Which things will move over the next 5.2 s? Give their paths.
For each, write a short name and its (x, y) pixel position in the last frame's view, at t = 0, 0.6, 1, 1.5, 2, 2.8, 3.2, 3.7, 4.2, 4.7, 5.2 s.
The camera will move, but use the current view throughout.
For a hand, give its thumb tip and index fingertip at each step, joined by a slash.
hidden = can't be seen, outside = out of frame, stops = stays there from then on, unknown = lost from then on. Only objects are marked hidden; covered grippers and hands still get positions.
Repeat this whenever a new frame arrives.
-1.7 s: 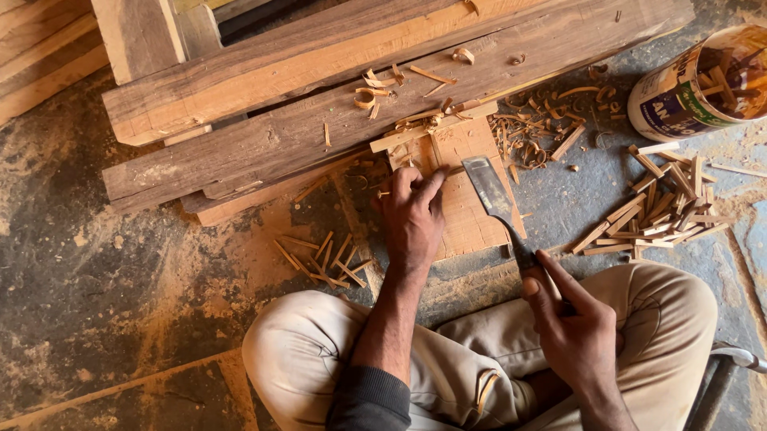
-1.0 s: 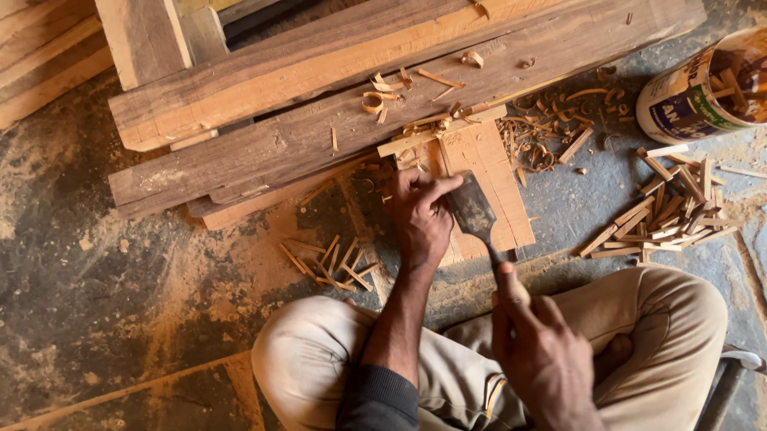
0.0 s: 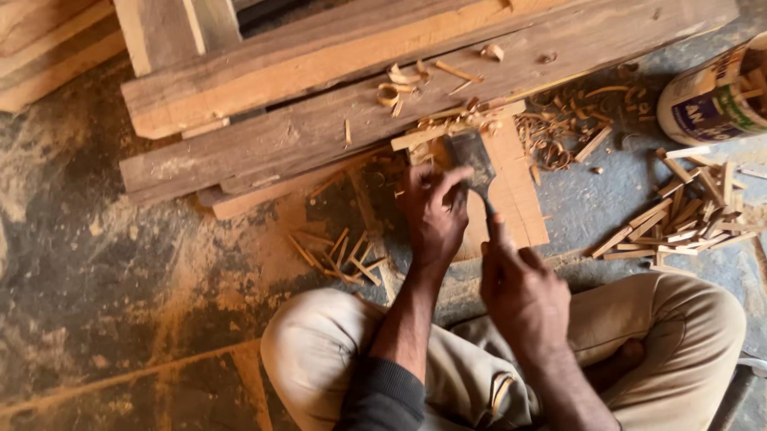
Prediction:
wide chisel with wooden handle: (485, 199) (558, 229) (544, 230) (512, 239) (489, 209) (481, 199) (601, 191) (510, 197) (481, 201) (475, 203) (489, 202)
left hand: (461, 185)/(463, 168) (465, 178)/(450, 185) (472, 180)/(457, 182) (460, 201)/(459, 157) (460, 198)/(466, 157) (462, 190)/(463, 168) (447, 164)/(440, 157) (368, 236)/(373, 224) (587, 254)/(598, 239) (642, 195)/(644, 187) (430, 174)/(424, 154)
right hand: (487, 249)/(497, 216) (575, 282)/(574, 252) (562, 294)/(573, 261) (526, 299)/(536, 261) (495, 258)/(505, 226) (483, 246)/(494, 212) (587, 253)/(573, 218) (508, 258)/(507, 222) (485, 261)/(487, 215) (468, 253)/(473, 215) (488, 258)/(483, 221)

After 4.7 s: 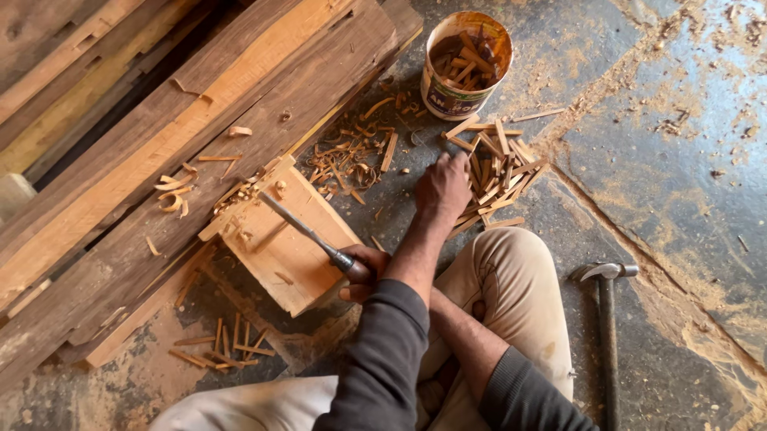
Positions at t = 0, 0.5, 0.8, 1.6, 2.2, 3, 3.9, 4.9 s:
wide chisel with wooden handle: (319, 241) (336, 232) (351, 227) (364, 220) (375, 232) (353, 262) (350, 266) (325, 249)
small wooden peg: hidden (216, 218) (275, 213) (291, 204) (287, 198) stops
left hand: (467, 164)/(468, 157) (225, 249)/(204, 239) (290, 236)/(284, 233) (305, 229)/(304, 224) (314, 228)/(296, 208) (325, 231)/(304, 207) (322, 234)/(303, 209) (312, 225)/(304, 238)
right hand: (330, 287)/(325, 251) (354, 281)/(344, 249) (368, 276)/(359, 246) (382, 267)/(371, 242) (417, 286)/(397, 227) (389, 312)/(375, 268) (383, 306)/(374, 269) (349, 294)/(341, 258)

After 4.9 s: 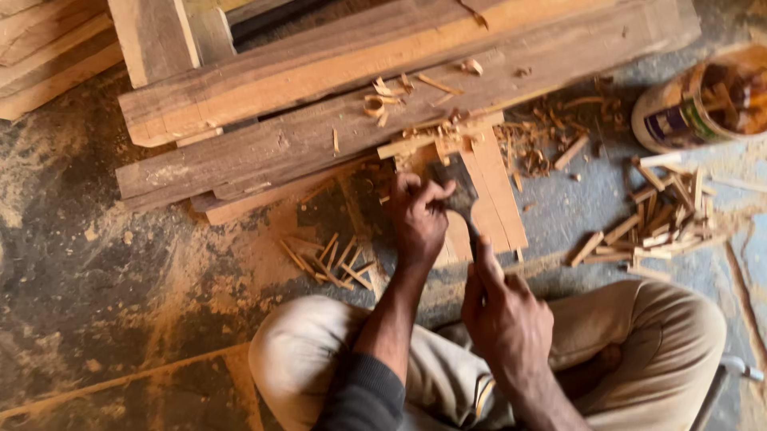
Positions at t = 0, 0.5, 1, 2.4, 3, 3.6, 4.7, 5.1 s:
wide chisel with wooden handle: (469, 220) (469, 216) (505, 213) (510, 235) (487, 245) (465, 213) (478, 205) (487, 245)
left hand: (448, 189)/(439, 198) (451, 186)/(424, 169) (452, 178)/(435, 171) (444, 191)/(439, 165) (445, 196)/(442, 167) (444, 198)/(446, 187) (450, 188)/(428, 171) (441, 191)/(428, 170)
right hand: (472, 272)/(482, 236) (473, 261)/(484, 227) (526, 257)/(517, 233) (525, 292)/(539, 252) (500, 299)/(505, 259) (468, 263)/(476, 226) (490, 254)/(501, 226) (497, 294)/(507, 258)

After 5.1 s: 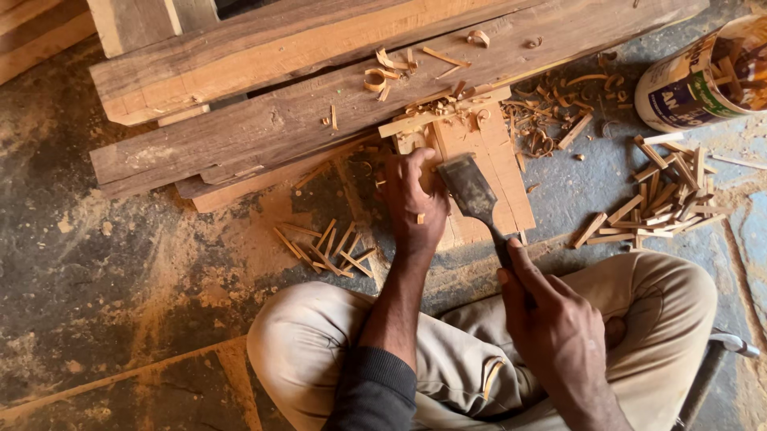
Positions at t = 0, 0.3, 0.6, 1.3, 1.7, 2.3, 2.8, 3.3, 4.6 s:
wide chisel with wooden handle: (493, 227) (482, 223) (479, 222) (470, 203) (474, 188) (530, 217) (498, 226) (492, 229) (484, 216)
left hand: (440, 174)/(428, 152) (438, 181)/(446, 165) (432, 188)/(449, 163) (435, 181)/(451, 156) (449, 164)/(439, 157) (452, 166)/(437, 172) (444, 178)/(433, 146) (430, 184)/(438, 142) (451, 179)/(433, 156)
right hand: (504, 277)/(512, 240) (485, 272)/(496, 234) (480, 270)/(493, 229) (471, 251)/(484, 211) (491, 243)/(499, 214) (548, 273)/(551, 242) (522, 284)/(533, 247) (514, 282)/(520, 247) (498, 268)/(507, 232)

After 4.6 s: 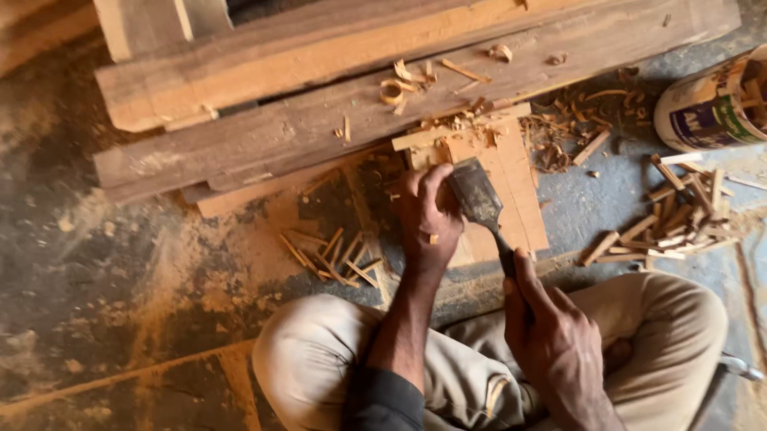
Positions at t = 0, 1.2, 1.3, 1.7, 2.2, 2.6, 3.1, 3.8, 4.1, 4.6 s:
wide chisel with wooden handle: (495, 232) (512, 205) (556, 198) (554, 200) (557, 202) (556, 204) (509, 236) (497, 237) (490, 220) (496, 197)
left hand: (462, 191)/(445, 168) (459, 182)/(444, 165) (460, 170)/(452, 165) (452, 171)/(439, 175) (459, 175)/(445, 180) (454, 176)/(440, 174) (453, 183)/(448, 151) (446, 195)/(455, 169) (451, 208)/(460, 173) (458, 186)/(430, 151)
right hand: (507, 286)/(518, 250) (542, 238)/(520, 247) (582, 253)/(553, 230) (583, 252)/(546, 221) (588, 260)/(550, 221) (587, 261)/(546, 223) (527, 309)/(545, 264) (508, 289)/(520, 252) (502, 270)/(512, 235) (519, 237)/(506, 254)

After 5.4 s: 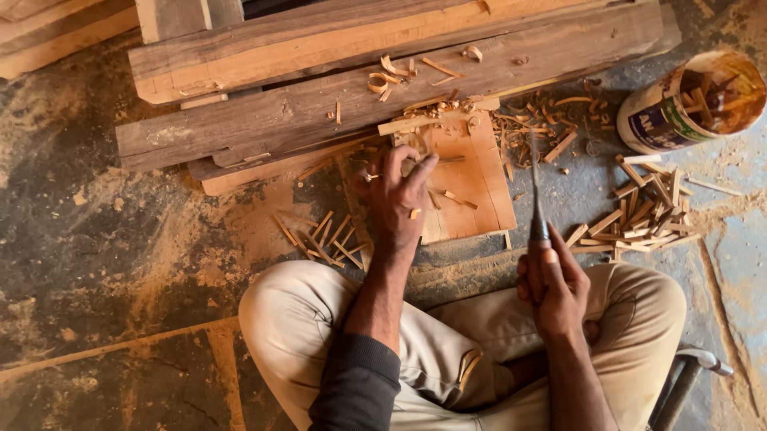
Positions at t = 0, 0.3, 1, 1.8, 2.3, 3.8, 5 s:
wide chisel with wooden handle: (536, 198) (505, 207) (447, 209) (443, 215) (489, 197) (497, 204) (491, 228)
left hand: (425, 169)/(434, 155) (379, 193)/(387, 178) (575, 232)/(573, 230) (566, 208)/(592, 190) (625, 212)/(627, 203) (418, 172)/(410, 166) (439, 173)/(428, 166)
right hand: (548, 252)/(546, 226) (518, 252)/(517, 223) (478, 248)/(467, 223) (471, 245)/(454, 220) (492, 231)/(479, 209) (511, 252)/(504, 220) (511, 289)/(523, 253)

